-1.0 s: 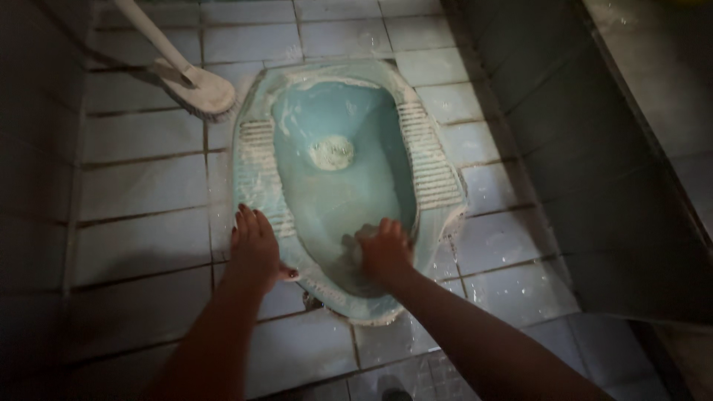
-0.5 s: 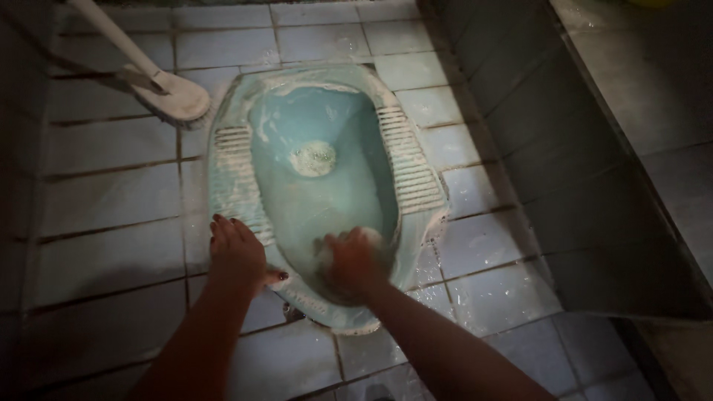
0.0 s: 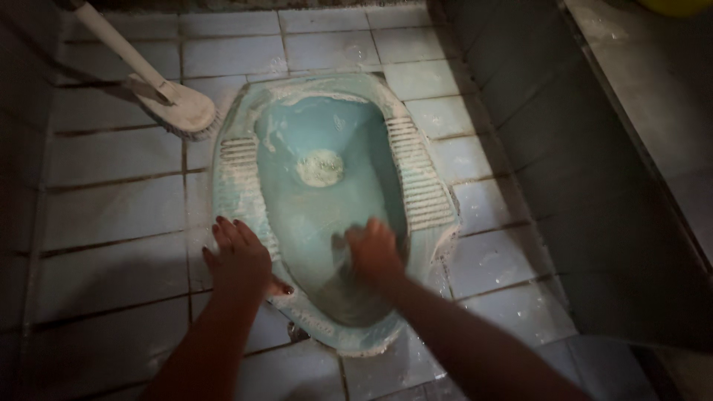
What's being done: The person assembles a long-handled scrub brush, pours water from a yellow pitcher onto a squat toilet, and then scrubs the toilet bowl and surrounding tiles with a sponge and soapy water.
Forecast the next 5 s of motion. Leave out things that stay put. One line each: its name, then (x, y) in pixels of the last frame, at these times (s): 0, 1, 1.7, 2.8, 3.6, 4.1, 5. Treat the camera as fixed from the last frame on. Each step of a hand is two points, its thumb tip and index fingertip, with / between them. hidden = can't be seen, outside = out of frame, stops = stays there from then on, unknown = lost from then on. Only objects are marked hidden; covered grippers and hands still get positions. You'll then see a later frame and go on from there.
small grey-green scrubbing sponge: (352, 241) (323, 218) (340, 212) (380, 165) (388, 213) (389, 214) (387, 228)
left hand: (292, 294)/(233, 226) (305, 260)/(261, 182) (290, 195)/(265, 165) (307, 208)/(273, 168) (300, 213)/(267, 171) (293, 227)/(258, 187) (292, 257)/(256, 210)
right hand: (355, 255)/(351, 237) (330, 225)/(326, 209) (332, 219)/(337, 208) (384, 178)/(383, 170) (386, 221)/(390, 215) (393, 227)/(398, 222) (395, 241)/(399, 236)

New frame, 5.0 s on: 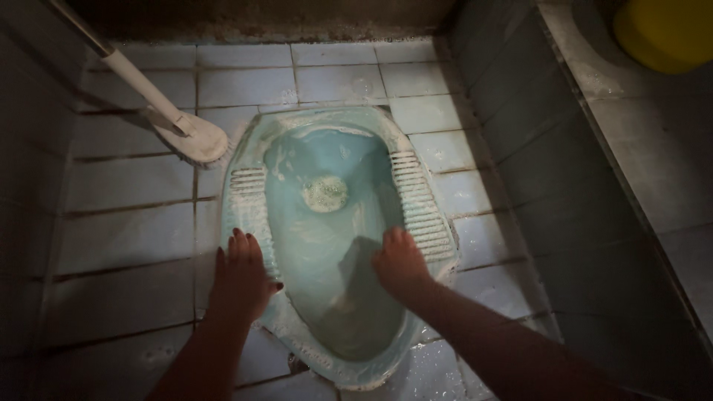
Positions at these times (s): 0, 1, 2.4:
small grey-green scrubbing sponge: (381, 256) (318, 300) (323, 314)
right hand: (388, 271)/(393, 265) (309, 305)/(310, 288) (307, 314)/(308, 297)

